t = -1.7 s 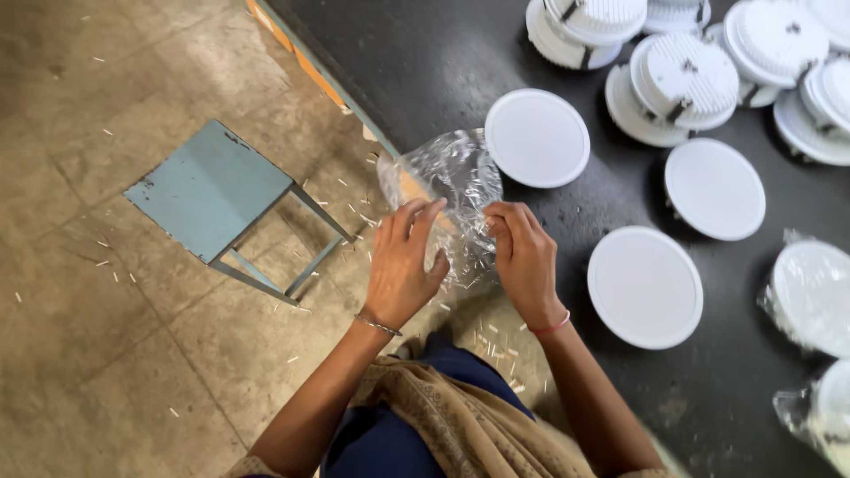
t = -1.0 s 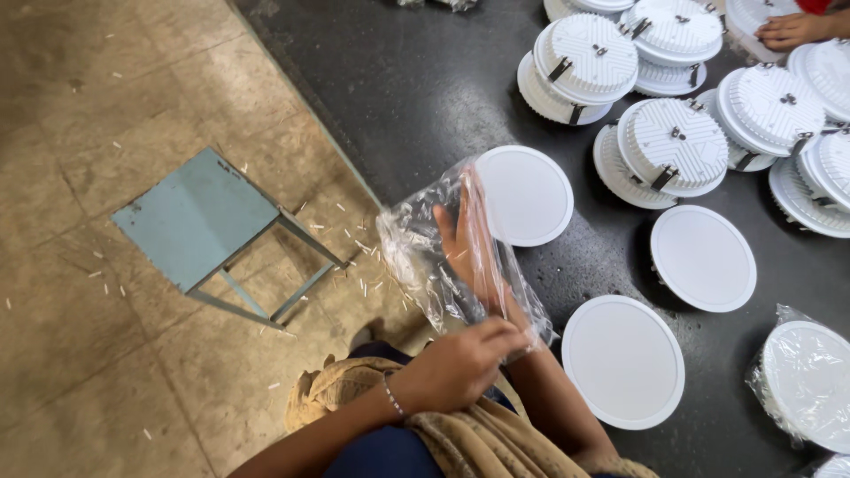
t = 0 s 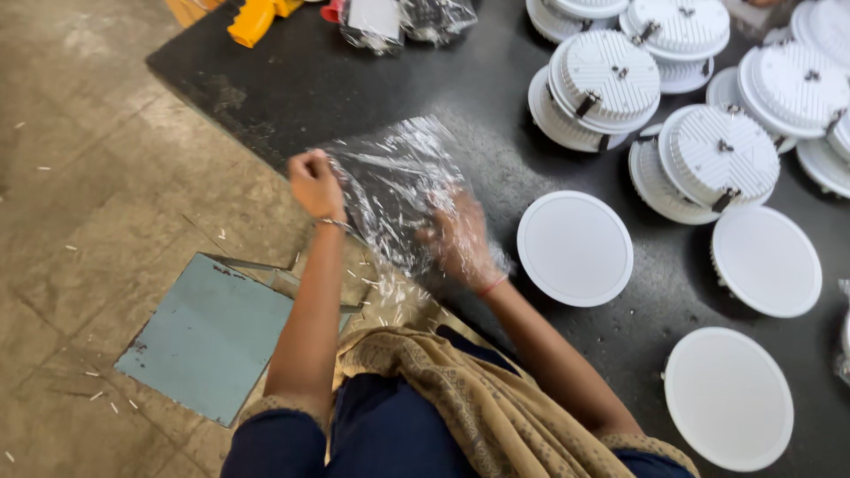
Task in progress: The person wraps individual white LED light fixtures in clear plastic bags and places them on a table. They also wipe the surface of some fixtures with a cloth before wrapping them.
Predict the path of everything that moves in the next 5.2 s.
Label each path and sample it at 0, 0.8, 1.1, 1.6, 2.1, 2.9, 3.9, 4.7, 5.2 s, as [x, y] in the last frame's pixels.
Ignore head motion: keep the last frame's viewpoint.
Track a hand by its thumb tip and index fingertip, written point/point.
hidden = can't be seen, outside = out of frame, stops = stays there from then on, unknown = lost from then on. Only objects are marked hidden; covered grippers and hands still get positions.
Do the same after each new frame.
round white LED fixture: [575, 248] [575, 248] [571, 247] [568, 302] [505, 291] [486, 233] [528, 313] [547, 321] [565, 336]
clear plastic bag: [401, 202] [433, 192] [433, 192] [428, 194] [445, 218] [493, 253] [575, 290] [594, 326] [596, 331]
left hand: [317, 136]/[316, 144] [385, 178]/[351, 146] [453, 285]/[466, 226] [480, 238]/[473, 215] [528, 284]/[524, 245] [420, 265]/[457, 222] [514, 284]/[528, 256] [568, 289]/[565, 278] [580, 292]/[589, 277]
right hand: [428, 225]/[438, 188] [494, 304]/[493, 276] [591, 307]/[581, 271] [644, 303]/[629, 299] [574, 299]/[559, 291] [538, 257]/[534, 253] [609, 296]/[589, 282] [580, 317]/[573, 292] [586, 306]/[580, 290]

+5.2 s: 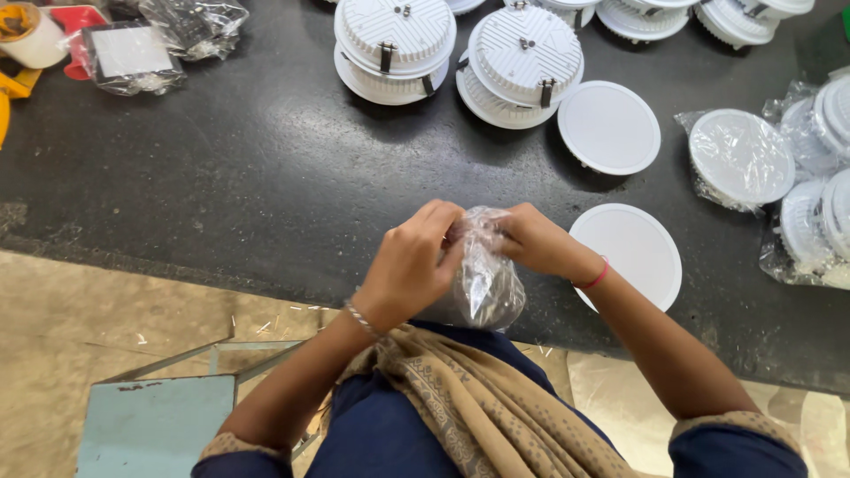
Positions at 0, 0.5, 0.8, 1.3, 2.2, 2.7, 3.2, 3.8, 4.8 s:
round white LED fixture: [465, 285] [468, 289] [451, 284] [470, 282] [440, 283] [569, 215] [746, 142] [719, 179] [719, 179]
clear plastic bag: [478, 272] [474, 271] [460, 275] [476, 272] [441, 280] [574, 206] [744, 141] [719, 175] [719, 175]
white sack: [651, 405] [651, 405] [651, 405] [651, 405] [651, 405] [651, 405] [651, 405] [651, 405] [782, 468]
left hand: [461, 239]/[461, 221] [463, 244]/[473, 226] [468, 229]/[491, 210] [450, 261]/[474, 241] [433, 232]/[452, 230] [389, 180]/[395, 152] [368, 262]/[364, 243] [527, 234]/[531, 219] [754, 444]/[772, 436]
right hand: [485, 243]/[475, 230] [478, 237]/[471, 232] [475, 240]/[466, 236] [476, 231]/[465, 236] [447, 266]/[456, 244] [605, 237]/[635, 199] [706, 181]/[718, 166] [685, 221]/[701, 198] [660, 446]/[653, 432]

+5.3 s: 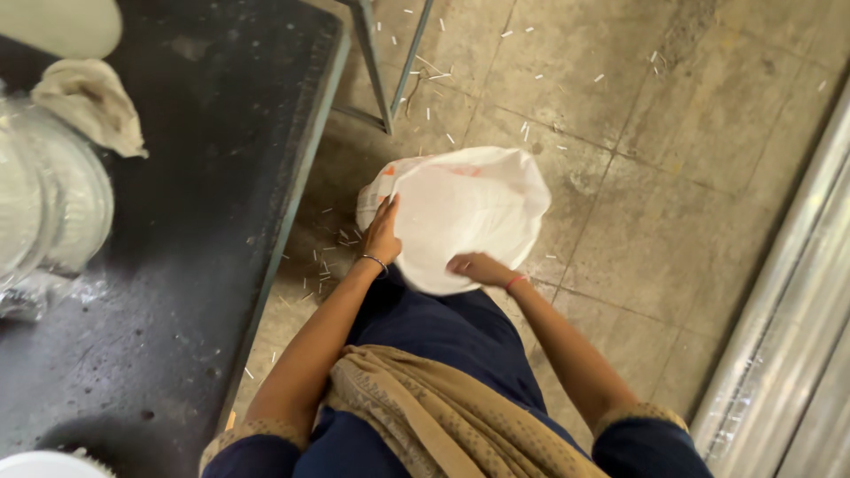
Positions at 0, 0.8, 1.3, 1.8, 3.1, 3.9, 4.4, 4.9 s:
clear plastic bag: hidden hidden [398, 152] [403, 158] outside outside outside outside
white sack: [458, 216] [484, 219] [413, 155] [383, 177] stops
left hand: [398, 231]/[403, 183] [390, 247]/[358, 189] [392, 217]/[327, 164] [373, 183]/[358, 173] [232, 410]/[186, 411] outside outside outside
right hand: [443, 269]/[443, 265] [464, 178]/[471, 183] [482, 128]/[481, 119] [531, 44]/[519, 57] [311, 349]/[286, 361] [200, 423]/[125, 437] outside outside

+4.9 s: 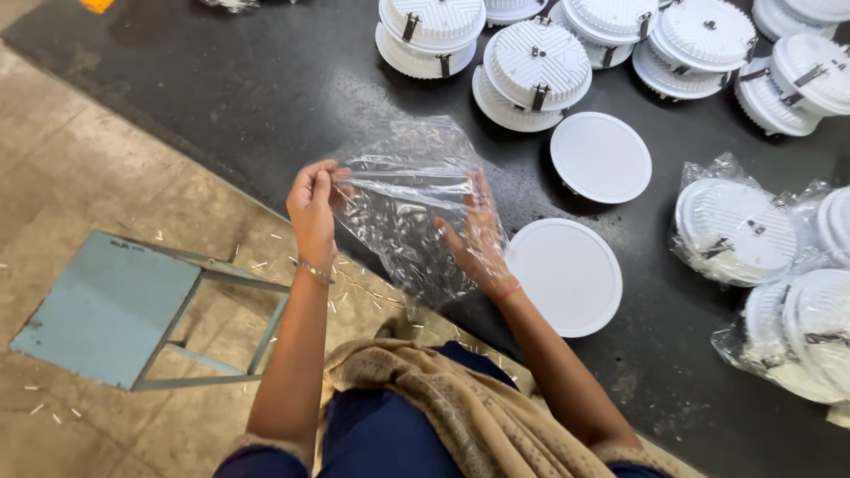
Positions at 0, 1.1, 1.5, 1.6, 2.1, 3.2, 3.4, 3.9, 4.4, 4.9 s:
round white LED fixture: [563, 278] [563, 278] [563, 278] [563, 278] [551, 260] [497, 256] [496, 242] [498, 238] [526, 246] [513, 299]
clear plastic bag: [414, 206] [413, 191] [424, 198] [424, 198] [424, 198] [489, 243] [490, 254] [499, 262] [556, 234] [550, 277]
left hand: [321, 170]/[330, 161] [440, 183]/[440, 157] [456, 196]/[445, 154] [471, 235]/[459, 176] [438, 248]/[445, 209] [534, 320]/[555, 282] [526, 347]/[553, 314] [440, 260]/[482, 238] [494, 249]/[508, 221] [499, 277]/[511, 262]
right hand: [438, 222]/[471, 173] [412, 293]/[418, 280] [513, 343]/[528, 308] [551, 353]/[554, 306] [585, 308]/[577, 293] [555, 290]/[545, 282] [546, 268]/[540, 269] [550, 268]/[544, 263] [632, 316]/[616, 297] [559, 288]/[546, 272]

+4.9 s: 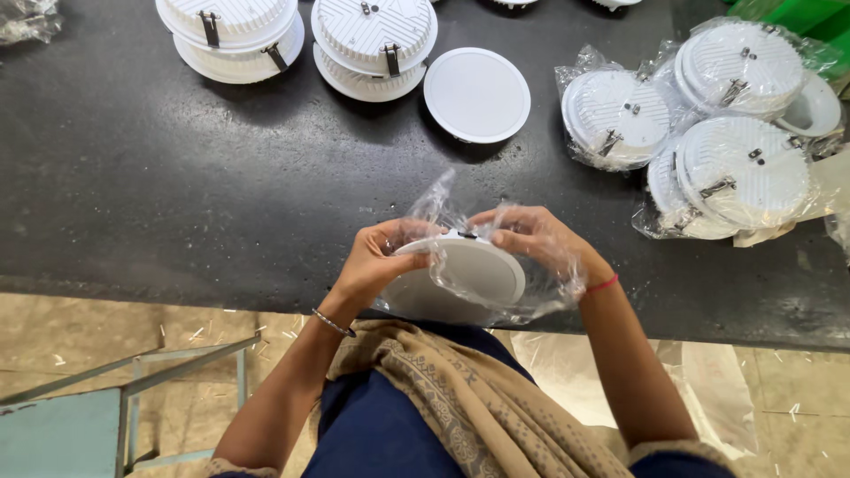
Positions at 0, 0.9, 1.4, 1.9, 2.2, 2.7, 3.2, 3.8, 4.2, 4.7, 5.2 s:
round white LED fixture: [454, 276] [474, 266] [484, 271] [469, 272] [462, 272] [473, 268] [473, 275] [471, 274] [477, 275] [465, 272] [581, 122]
clear plastic bag: [475, 262] [499, 243] [512, 244] [503, 247] [492, 257] [509, 250] [498, 253] [490, 249] [494, 253] [499, 252] [600, 103]
left hand: [433, 256]/[439, 235] [450, 217]/[453, 204] [468, 277]/[485, 230] [475, 229]/[506, 205] [464, 234]/[483, 234] [513, 249]/[491, 232] [471, 242]/[487, 229] [472, 240]/[475, 234] [478, 237]/[471, 228] [439, 234]/[432, 195] [331, 231]/[324, 210]
right hand: [492, 241]/[475, 228] [479, 251]/[468, 231] [483, 246]/[472, 225] [478, 247]/[470, 228] [480, 242]/[477, 234] [484, 248]/[474, 233] [485, 234]/[478, 237] [494, 238]/[481, 236] [490, 248]/[483, 243] [470, 263]/[473, 242] [640, 147]/[634, 139]

